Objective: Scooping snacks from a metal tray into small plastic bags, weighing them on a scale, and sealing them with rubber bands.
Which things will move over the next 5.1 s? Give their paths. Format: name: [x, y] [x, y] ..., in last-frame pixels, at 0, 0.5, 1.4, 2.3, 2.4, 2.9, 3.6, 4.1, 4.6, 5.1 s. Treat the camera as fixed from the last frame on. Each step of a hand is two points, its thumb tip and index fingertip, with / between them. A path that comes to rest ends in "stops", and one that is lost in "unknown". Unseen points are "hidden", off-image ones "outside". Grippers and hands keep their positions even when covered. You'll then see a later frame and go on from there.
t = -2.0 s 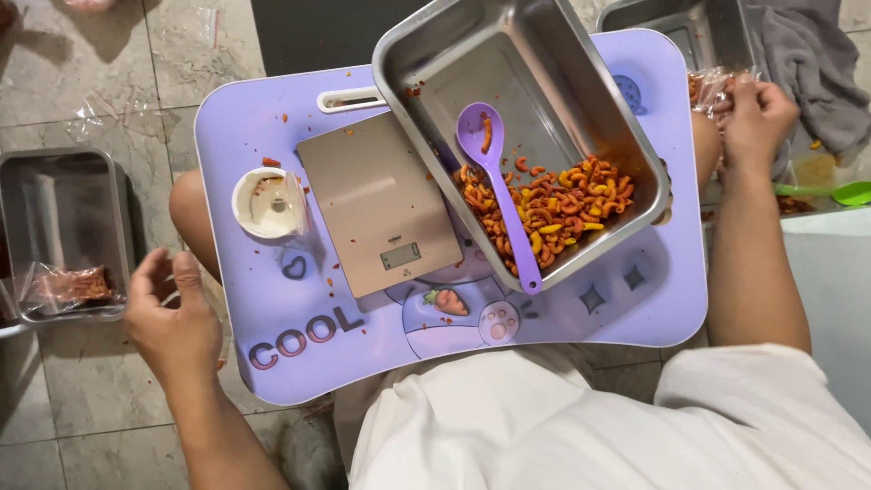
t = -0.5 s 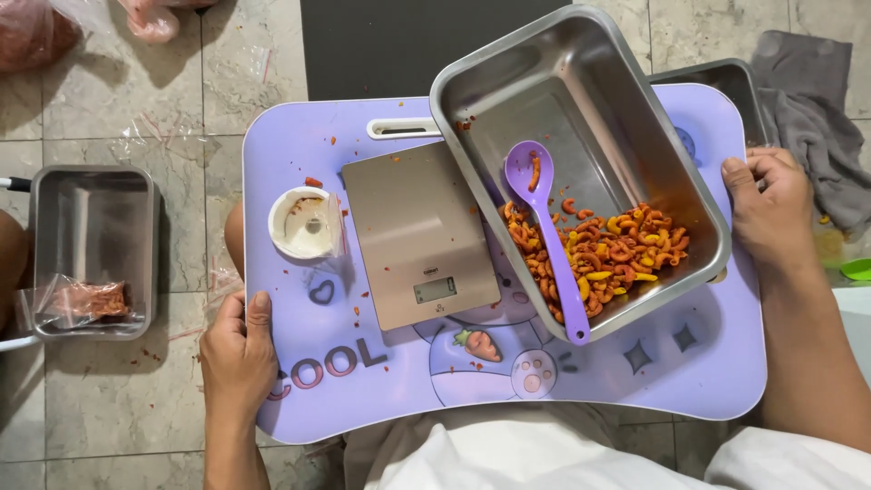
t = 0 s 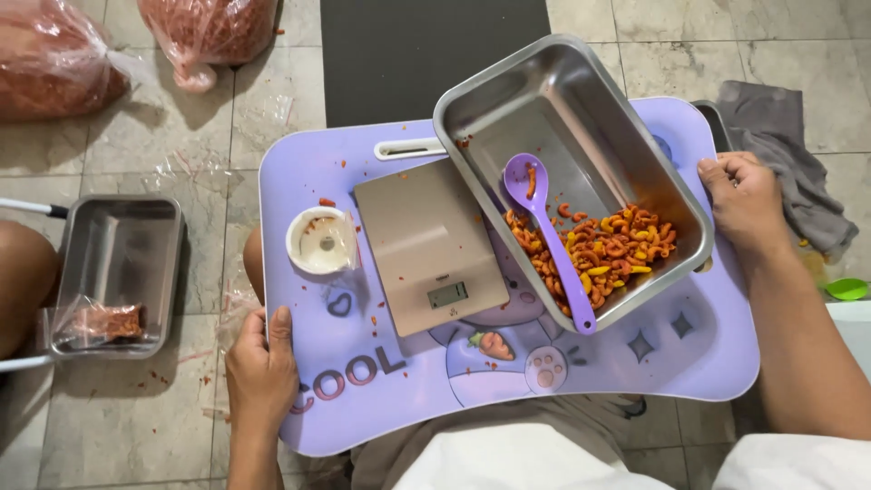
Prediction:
purple lap table: [504, 269] [504, 271] [523, 311] stops
small clear zip bag with red strip: hidden hidden [356, 215] [385, 262] [383, 272] [513, 231] [626, 271] [639, 245] [637, 222] [648, 222]
small clear zip bag with red strip: hidden hidden hidden hidden [319, 261] [329, 307] [350, 413] stops
left hand: [283, 310]/[288, 322] [279, 308]/[281, 321] [337, 212]/[333, 218] [368, 276]/[373, 286] [307, 266]/[311, 264] [343, 238]/[338, 223] [649, 265]/[677, 153] [702, 307]/[709, 164] [712, 316]/[690, 146] [728, 341]/[701, 131]
right hand: [706, 167]/[701, 183] [701, 163]/[701, 179] [831, 204]/[841, 196] [405, 269]/[398, 252] [394, 267]/[388, 258] [594, 218]/[663, 170] [642, 207]/[691, 197] [655, 197]/[728, 171] [688, 210]/[735, 189] [703, 217]/[754, 162]

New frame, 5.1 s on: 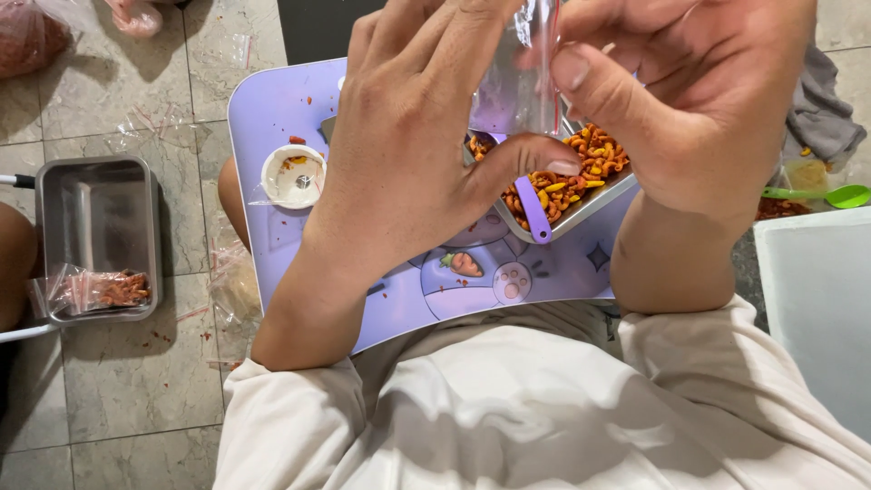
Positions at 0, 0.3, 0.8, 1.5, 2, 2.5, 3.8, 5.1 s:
small clear zip bag with red strip: [521, 71] [527, 78] [546, 44] [539, 76] [542, 76] [543, 71] [527, 75] [523, 86]
left hand: [596, 166]/outside [602, 164]/outside [573, 99]/[537, 58] [544, 84]/[546, 67] [540, 87]/[545, 72] [536, 85]/[534, 68] [521, 83]/[525, 66] [518, 85]/[524, 83]
right hand: [573, 67]/[599, 5] [561, 89]/[588, 33] [572, 74]/[601, 41] [576, 82]/[587, 59] [574, 84]/[586, 60] [569, 77]/[577, 57] [547, 89]/[551, 81] [552, 98]/[549, 89]

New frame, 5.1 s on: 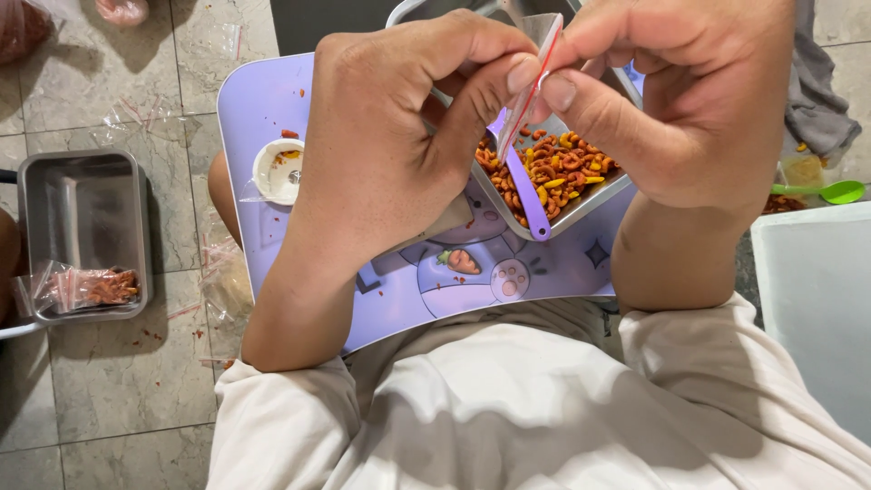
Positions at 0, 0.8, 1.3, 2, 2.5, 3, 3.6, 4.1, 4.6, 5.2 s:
small clear zip bag with red strip: [528, 75] [536, 52] [535, 43] [526, 35] [545, 53] [538, 71] [536, 73] [535, 75] [532, 81] [526, 52]
left hand: [524, 73]/[531, 71] [537, 81]/[539, 68] [514, 82]/[531, 60] [538, 65]/[550, 32] [540, 57]/[539, 35] [530, 54]/[526, 31] [520, 53]/[525, 39] [516, 55]/[525, 45] [516, 57]/[520, 47] [505, 62]/[497, 50]
right hand: [557, 88]/[554, 79] [565, 80]/[562, 70] [545, 59]/[561, 43] [554, 34]/[586, 6] [562, 41]/[585, 17] [559, 62]/[572, 30] [553, 71]/[573, 11] [557, 80]/[577, 20] [555, 91]/[571, 29] [566, 103]/[601, 43]

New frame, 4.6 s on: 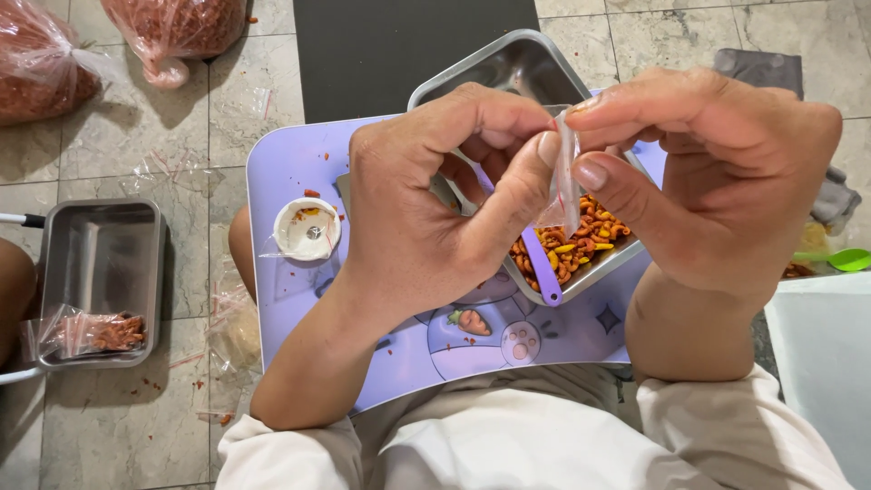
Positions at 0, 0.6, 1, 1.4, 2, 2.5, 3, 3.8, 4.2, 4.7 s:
small clear zip bag with red strip: [559, 170] [555, 145] [529, 158] [556, 197] [581, 170] [592, 149] [582, 175] [542, 134] [521, 107] [523, 103]
left hand: [547, 153]/[551, 145] [536, 156]/[531, 149] [501, 134]/[492, 132] [554, 155]/[532, 139] [595, 181]/[571, 180] [581, 165]/[564, 151] [575, 170]/[565, 158] [555, 159]/[500, 169] [569, 154]/[539, 148] [555, 158]/[548, 137]
right hand: [578, 175]/[597, 123] [589, 187]/[626, 138] [554, 203]/[592, 173] [599, 193]/[631, 179] [565, 165]/[605, 178] [581, 157]/[623, 189] [550, 198]/[595, 214] [579, 147]/[604, 165] [577, 116]/[575, 146] [569, 117]/[569, 132]

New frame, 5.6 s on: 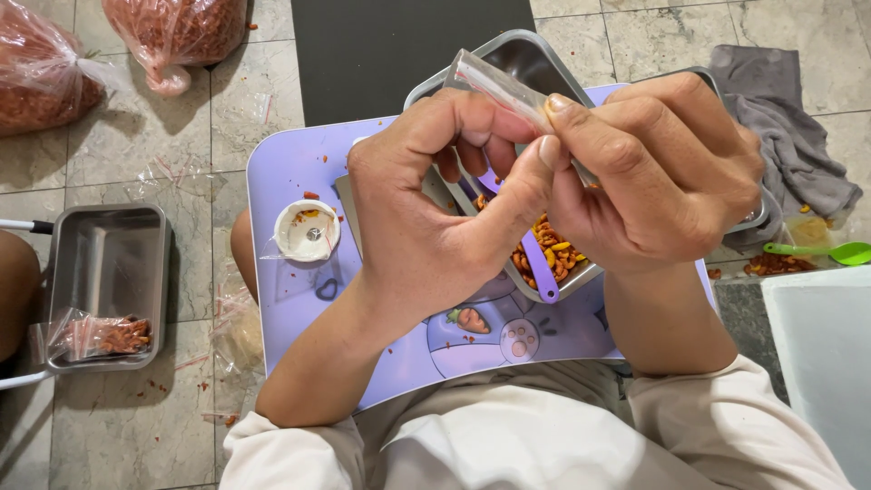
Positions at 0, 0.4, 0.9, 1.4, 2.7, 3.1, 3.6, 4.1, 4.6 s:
small clear zip bag with red strip: [501, 95] [500, 93] [483, 87] [484, 88] [545, 173] [553, 186] [550, 182] [539, 202] [555, 220]
left hand: [543, 154]/[525, 144] [537, 155]/[532, 137] [529, 158]/[523, 150] [537, 162]/[527, 148] [533, 150]/[511, 103] [561, 174]/[555, 166] [552, 176]/[527, 187] [541, 174]/[534, 178] [586, 204]/[544, 204]
right hand: [558, 116]/[549, 115] [556, 106]/[550, 118] [542, 109]/[533, 119] [546, 114]/[538, 120] [592, 166]/[610, 160] [537, 182]/[553, 174] [582, 169]/[600, 154] [566, 174]/[595, 166] [558, 213]/[609, 187]

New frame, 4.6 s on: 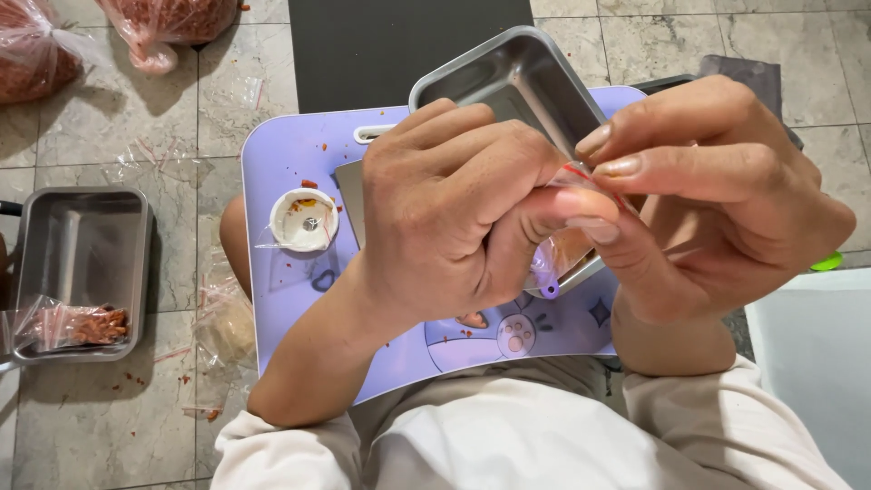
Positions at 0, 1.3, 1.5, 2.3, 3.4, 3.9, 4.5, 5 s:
small clear zip bag with red strip: [572, 211] [631, 145] [629, 148] [550, 72] [514, 71] [551, 133] [527, 94] [507, 79]
left hand: [611, 194]/[564, 193] [609, 187]/[600, 154] [599, 181]/[605, 155] [587, 169]/[583, 147] [560, 164]/[562, 147] [542, 181]/[542, 169] [557, 172]/[559, 154] [550, 180]/[550, 168]
right hand: [570, 204]/[626, 179] [605, 166]/[650, 176] [605, 179]/[631, 173] [586, 156]/[603, 153] [566, 139]/[576, 152] [561, 166]/[578, 176] [563, 151]/[581, 167] [558, 166]/[575, 171]

